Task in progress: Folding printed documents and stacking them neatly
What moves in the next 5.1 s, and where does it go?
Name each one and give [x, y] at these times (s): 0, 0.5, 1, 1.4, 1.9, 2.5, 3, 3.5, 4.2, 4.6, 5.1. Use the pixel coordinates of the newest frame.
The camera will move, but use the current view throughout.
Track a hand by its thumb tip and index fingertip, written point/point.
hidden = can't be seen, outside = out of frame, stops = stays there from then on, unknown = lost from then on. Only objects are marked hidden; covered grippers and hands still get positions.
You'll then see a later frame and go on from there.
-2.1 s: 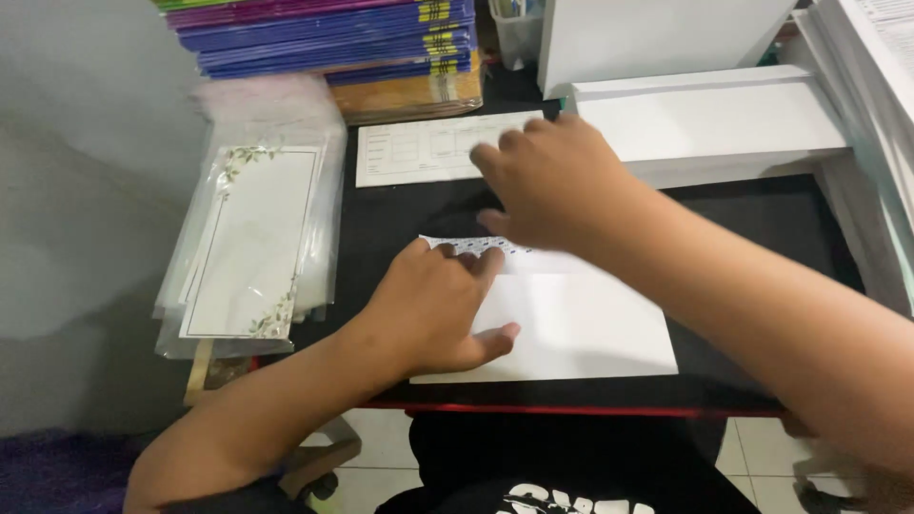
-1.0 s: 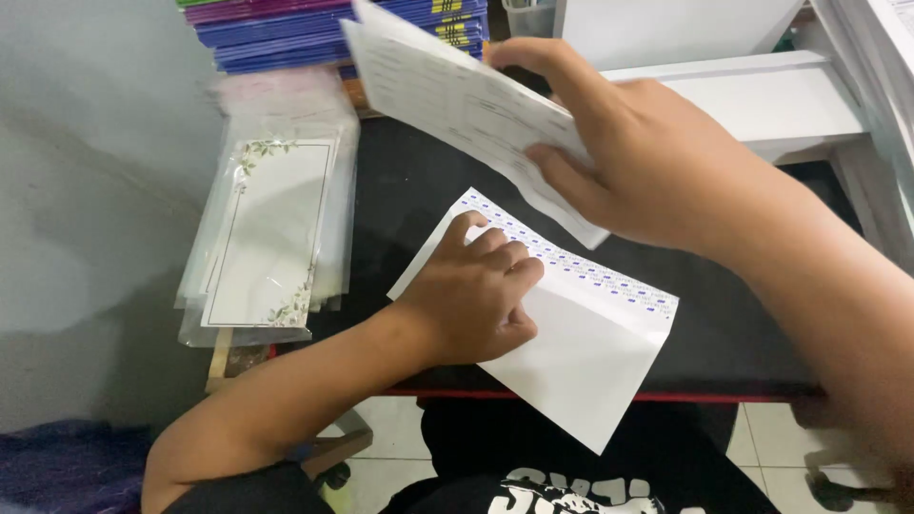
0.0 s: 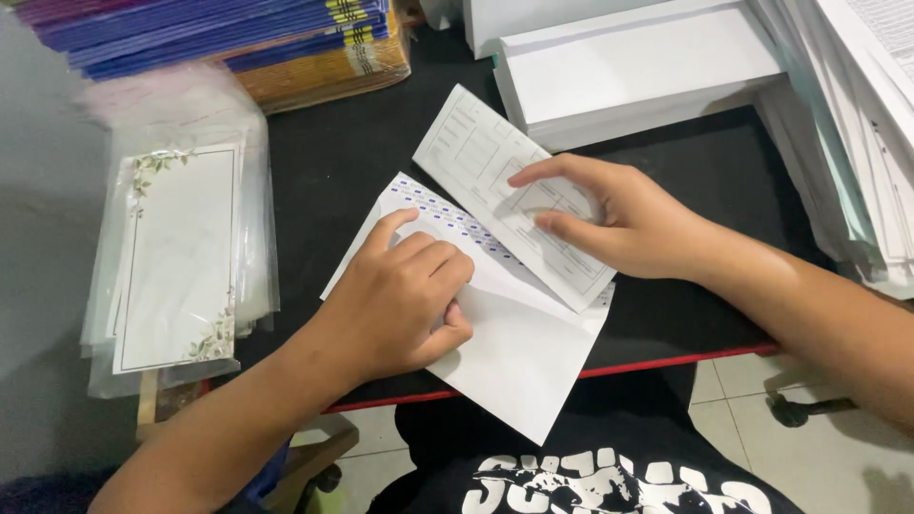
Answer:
folded printed form: [517, 197] [519, 222] [520, 225] [514, 236] [505, 245] [488, 215] [490, 227] [497, 235] [509, 223] [504, 224] hidden
white envelope: [471, 307] [475, 312] [479, 318] [473, 321] [486, 317] [486, 271] [487, 269] [491, 271] [484, 204] [484, 201] [512, 190]
left hand: [452, 302]/[448, 292] [453, 301]/[451, 289] [459, 305]/[450, 289] [457, 305]/[459, 275] [476, 294]/[476, 269] [474, 261]/[470, 236] [478, 263]/[477, 237] [482, 261]/[477, 240] [482, 241]/[462, 244] [483, 249]/[465, 239] [470, 233]/[420, 180]
right hand: [542, 222]/[512, 185] [552, 245]/[514, 147] [560, 249]/[519, 156] [544, 252]/[517, 178] [554, 246]/[513, 182] [567, 213]/[538, 192] [567, 224]/[534, 209] [566, 229]/[540, 218] [584, 223]/[571, 201] [581, 225]/[567, 202] [611, 170]/[726, 39]

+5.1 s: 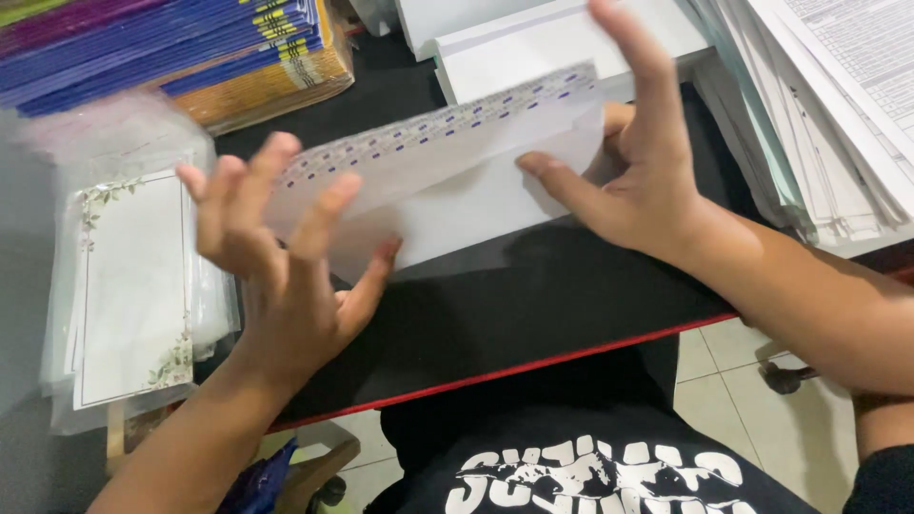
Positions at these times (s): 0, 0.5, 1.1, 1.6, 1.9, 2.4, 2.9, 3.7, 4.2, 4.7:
white envelope: [436, 186] [445, 148] [459, 170] [459, 189] [502, 186] [549, 41] [594, 32] [595, 44] [591, 43] [586, 47]
left hand: [407, 232]/[341, 184] [316, 211]/[321, 203] [325, 207]/[317, 218] [367, 250]/[343, 180] [473, 330]/[390, 135] [493, 132]/outside [555, 112]/[541, 4] [595, 76]/[613, 13] [640, 75]/outside [638, 90]/outside
right hand: [533, 157]/[611, 19] [593, 78]/[579, 48] [587, 69]/[585, 33] [595, 106]/[603, 57] [606, 95]/[602, 42] [609, 265]/[597, 184] [501, 315]/[489, 251] [466, 312]/[442, 253] stops

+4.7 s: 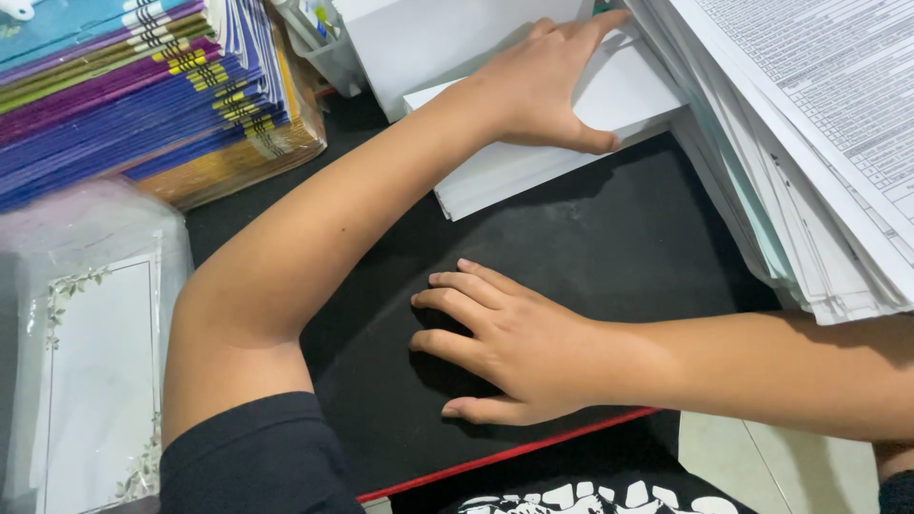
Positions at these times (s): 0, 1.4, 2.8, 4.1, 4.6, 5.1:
left hand: [614, 149]/[623, 14] [617, 172]/outside [462, 356]/[462, 334] [460, 133]/[454, 115] unknown
right hand: [443, 413]/[415, 347] [444, 416]/[416, 347] [478, 371]/[527, 359] [479, 361]/[469, 351] [474, 353]/[470, 342] [457, 383]/[457, 362]

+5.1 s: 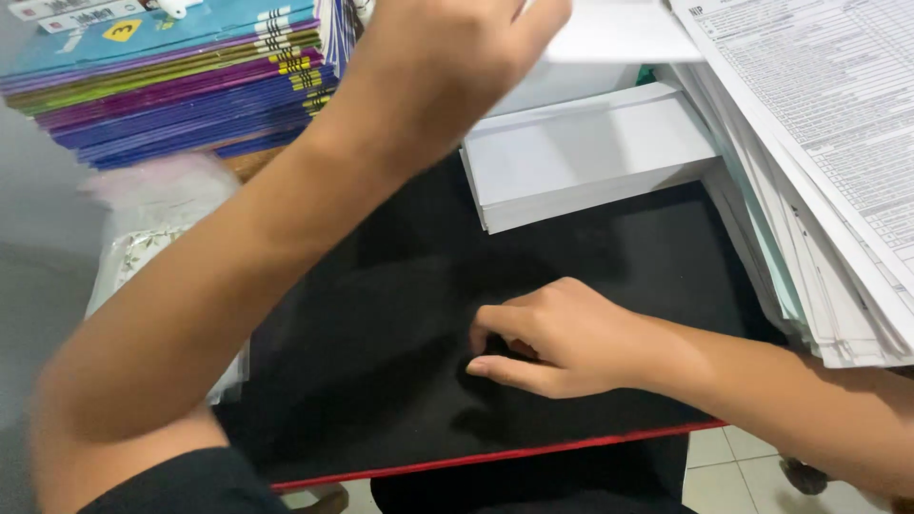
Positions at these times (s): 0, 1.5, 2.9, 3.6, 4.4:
white envelope: [586, 29] [435, 345] [458, 359] stops
left hand: [472, 32]/[494, 67] [391, 294]/[403, 282] [470, 405]/[410, 341] [465, 396]/[416, 338] [461, 386]/[431, 289]
right hand: [480, 366]/[481, 351] [472, 363]/[467, 354] [475, 372]/[491, 316] [478, 356]/[497, 324] [479, 345]/[467, 261]

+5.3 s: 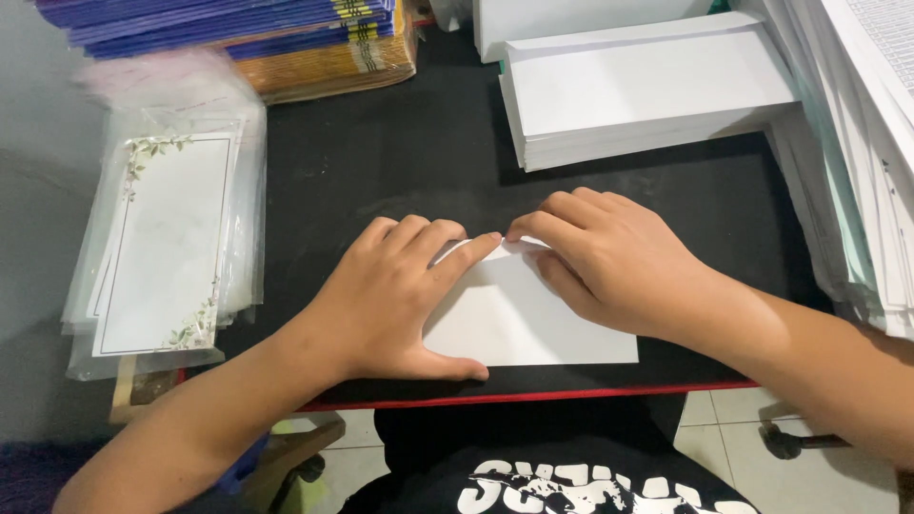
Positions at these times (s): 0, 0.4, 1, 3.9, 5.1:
white envelope: [500, 303] [493, 303] [425, 121] hidden hidden
left hand: [487, 377]/[493, 238] [494, 342]/[451, 236] [332, 53]/[351, 50] unknown
right hand: [541, 251]/[518, 237] [522, 269]/[526, 238] [538, 324]/[521, 327] [524, 320]/[500, 286] [523, 321]/[500, 290]

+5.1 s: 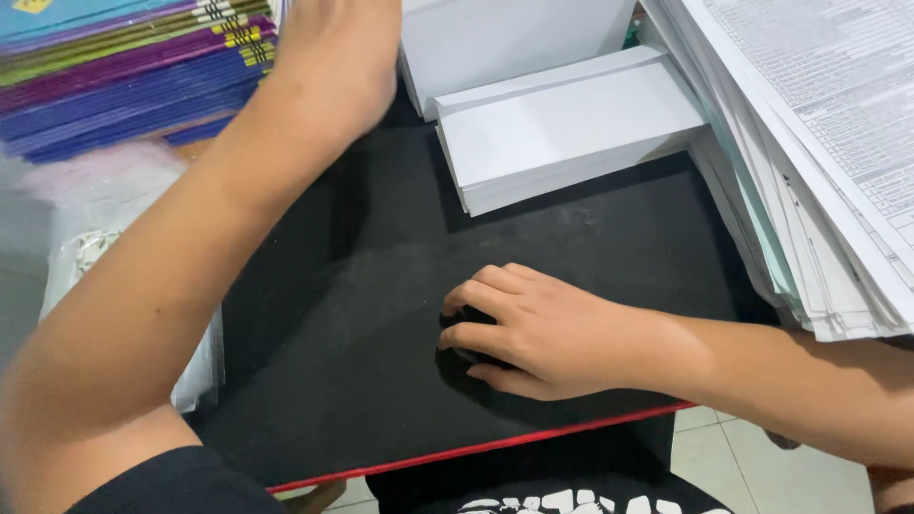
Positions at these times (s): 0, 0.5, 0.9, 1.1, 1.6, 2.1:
left hand: [352, 29]/outside [470, 53]/[374, 13] [483, 44]/[385, 11] [482, 49]/[402, 8] [488, 46]/[425, 8] [477, 58]/[386, 15]

